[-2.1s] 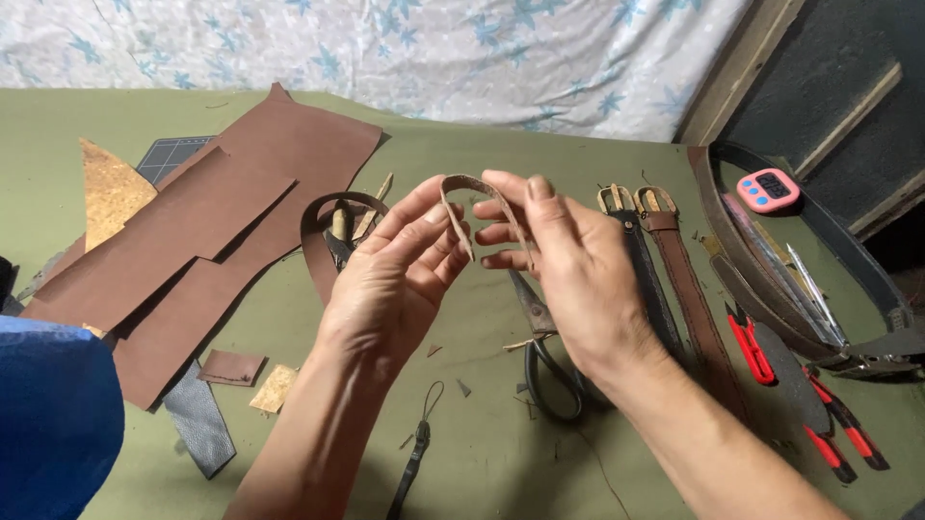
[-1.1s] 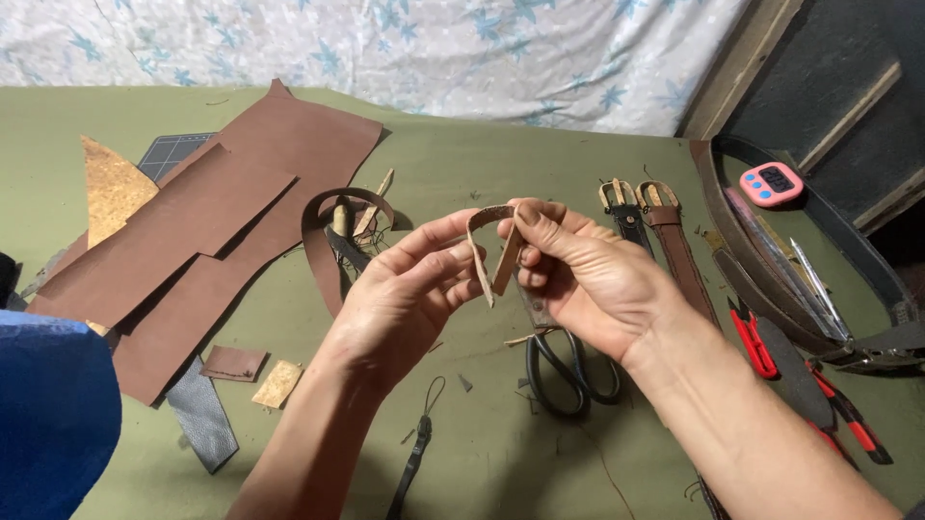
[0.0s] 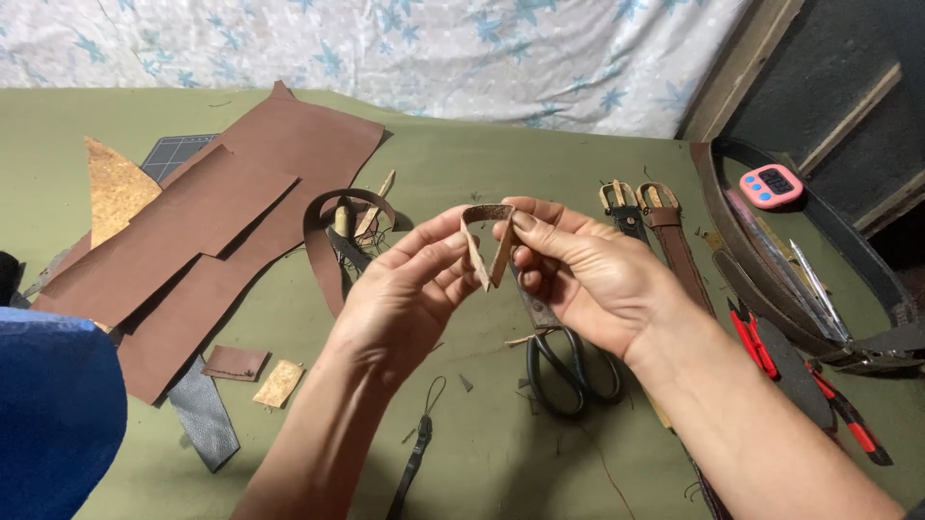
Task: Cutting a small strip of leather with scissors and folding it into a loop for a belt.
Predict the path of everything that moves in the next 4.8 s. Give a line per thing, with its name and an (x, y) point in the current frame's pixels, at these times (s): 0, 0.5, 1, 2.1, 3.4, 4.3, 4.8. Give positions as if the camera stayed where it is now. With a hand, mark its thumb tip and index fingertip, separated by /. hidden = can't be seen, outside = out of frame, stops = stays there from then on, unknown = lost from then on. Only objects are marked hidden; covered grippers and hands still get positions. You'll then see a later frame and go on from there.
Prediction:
small brown leather strip: (487, 214) (485, 214) (483, 223) (481, 227) (483, 187) (488, 204) (493, 271)
left hand: (466, 241)/(472, 218) (454, 227)/(469, 216) (457, 237)/(474, 221) (454, 248)/(469, 225) (452, 203)/(468, 171) (467, 210)/(479, 197) (483, 282)/(483, 268)
right hand: (518, 226)/(511, 207) (519, 228)/(508, 208) (516, 236)/(501, 217) (514, 239)/(500, 219) (519, 196)/(490, 180) (513, 209)/(499, 198) (520, 269)/(511, 261)

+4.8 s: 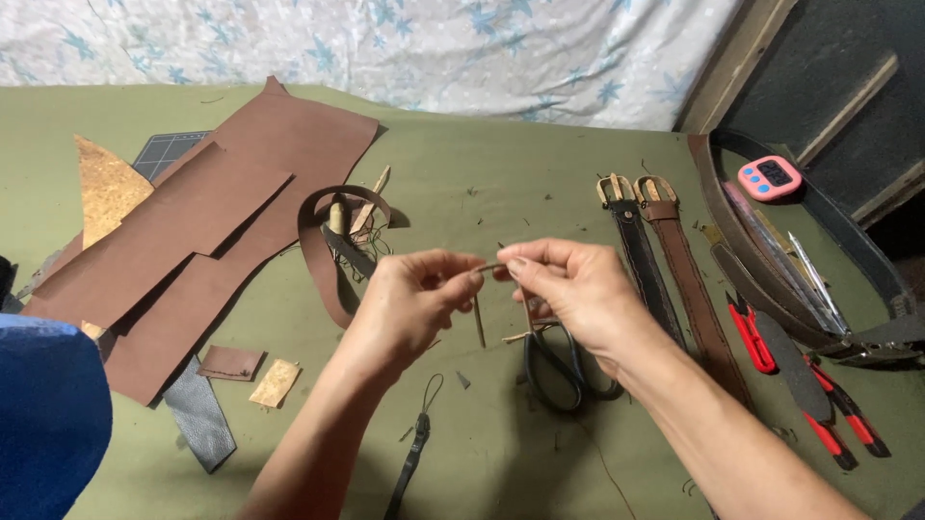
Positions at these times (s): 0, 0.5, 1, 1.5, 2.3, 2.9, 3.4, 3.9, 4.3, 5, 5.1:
small brown leather strip: (490, 267) (483, 285) (523, 295) (509, 286) (534, 285) (518, 213) (472, 106) (487, 139) (475, 156) (481, 168) (481, 172)
long brown leather strap: (314, 253) (314, 253) (314, 258) (320, 271) (428, 320) (404, 307) (452, 297) (466, 299) (468, 299) (473, 308) (472, 308)
left hand: (479, 278)/(480, 264) (468, 291)/(462, 284) (335, 276)/(295, 271) (318, 288)/(319, 306) (406, 298)/(388, 315) (401, 277)/(397, 287) (461, 229)/(451, 203) (471, 238)/(471, 216) (474, 239)/(467, 211) (474, 255)/(442, 218) (472, 256)/(445, 223)
right hand: (517, 264)/(508, 256) (508, 319)/(506, 319) (548, 332)/(550, 332) (529, 326)/(527, 338) (553, 325)/(539, 333) (541, 261)/(523, 274) (497, 170)/(505, 184) (512, 195)/(516, 206) (500, 212)/(509, 221) (495, 221)/(502, 218) (496, 221)/(502, 218)

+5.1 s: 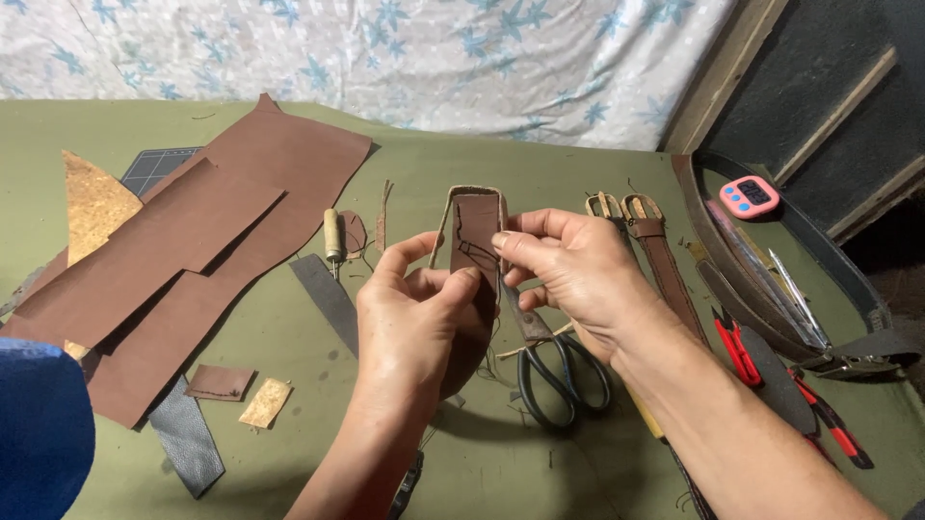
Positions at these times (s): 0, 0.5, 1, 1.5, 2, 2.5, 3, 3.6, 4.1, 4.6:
left hand: (468, 273)/(440, 241) (470, 270)/(444, 245) (462, 236)/(459, 229) (474, 240)/(461, 224) (467, 246)/(450, 224) (466, 253)/(449, 233) (470, 255)/(455, 243) (475, 264)/(458, 241) (483, 277)/(464, 247) (489, 277)/(472, 238)
right hand: (491, 239)/(497, 236) (489, 238)/(496, 237) (495, 234)/(503, 229) (492, 236)/(500, 229) (493, 240)/(488, 241) (492, 250)/(504, 217) (493, 259)/(503, 220) (498, 258)/(511, 214) (513, 248)/(515, 198) (502, 254)/(509, 210)

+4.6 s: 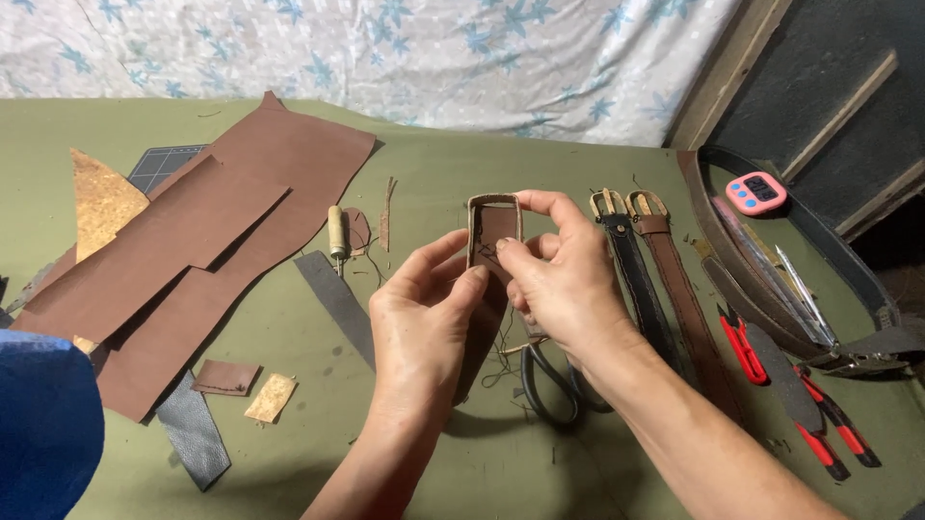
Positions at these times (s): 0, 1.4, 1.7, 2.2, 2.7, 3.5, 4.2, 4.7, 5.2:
left hand: (492, 273)/(476, 234) (484, 265)/(462, 234) (479, 266)/(460, 234) (481, 267)/(463, 238) (484, 265)/(469, 241) (477, 258)/(468, 231) (484, 263)/(411, 224) (484, 272)/(391, 229) (479, 270)/(424, 249)
right hand: (506, 250)/(512, 206) (522, 221)/(511, 205) (521, 225)/(516, 222) (515, 233)/(510, 233) (517, 217)/(492, 205) (526, 214)/(498, 190) (527, 216)/(485, 210) stops

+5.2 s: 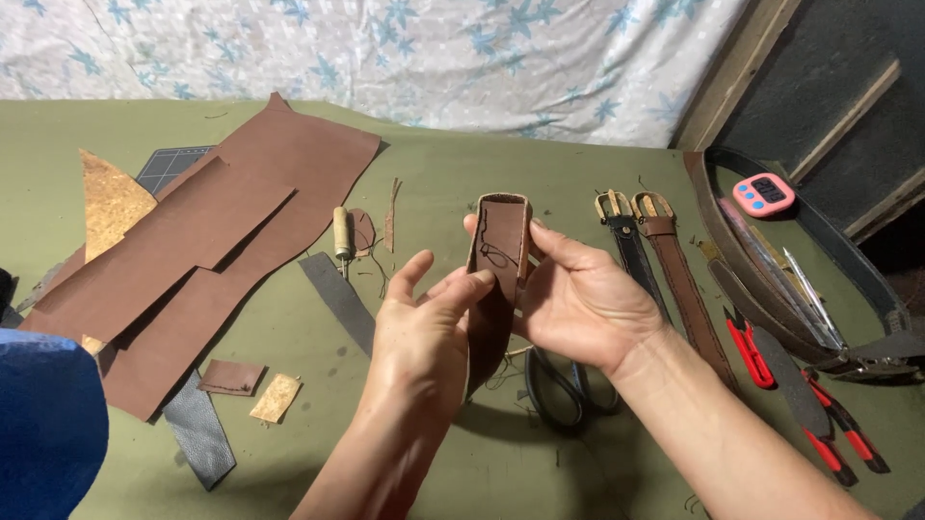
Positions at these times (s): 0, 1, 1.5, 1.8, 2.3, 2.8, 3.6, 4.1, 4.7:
small brown leather strip: (503, 198) (502, 197) (505, 197) (508, 198) (513, 197) (564, 205) (545, 326) (547, 325) (514, 222)
long brown leather strap: (490, 329) (492, 332) (494, 331) (496, 331) (493, 332) (460, 363) (408, 314) (433, 335) (433, 335)
left hand: (481, 275)/(428, 253) (487, 275)/(429, 238) (487, 279)/(449, 241) (486, 283)/(455, 243) (485, 279)/(460, 247) (452, 299)/(457, 276) (405, 197)/(398, 189) (478, 271)/(482, 245) (485, 216)/(492, 199)
right hand: (529, 227)/(488, 216) (529, 229)/(486, 217) (533, 228)/(483, 221) (533, 229)/(484, 219) (535, 226)/(495, 215) (582, 218)/(566, 213) (544, 311)/(535, 320) (549, 306)/(540, 316) (527, 214)/(495, 226)

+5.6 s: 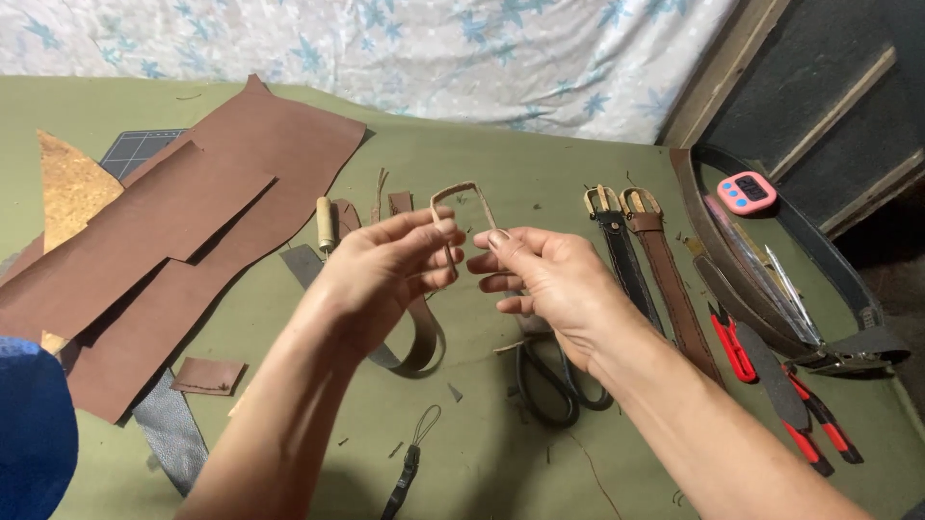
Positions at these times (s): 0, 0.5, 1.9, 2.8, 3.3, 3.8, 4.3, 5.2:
small brown leather strip: (457, 191) (454, 208) (500, 213) (460, 216) (438, 216) (417, 212) (419, 210) (368, 252)
wooden-handled skiving knife: (586, 300) (586, 300) (586, 300) (586, 300) (586, 300) (586, 300) (586, 300) (583, 271)
left hand: (452, 225)/(449, 215) (483, 225)/(464, 208) (501, 260)/(497, 287) (480, 245)/(479, 249) (464, 255)/(459, 261) (450, 254)/(442, 260) (451, 260)/(444, 260) (409, 263)/(402, 256)
right hand: (491, 234)/(476, 244) (497, 236)/(485, 226) (491, 221)/(484, 241) (472, 266)/(476, 280) (477, 287)/(480, 298) (550, 310)/(558, 296) (556, 332)/(554, 326) (582, 287)/(580, 270)

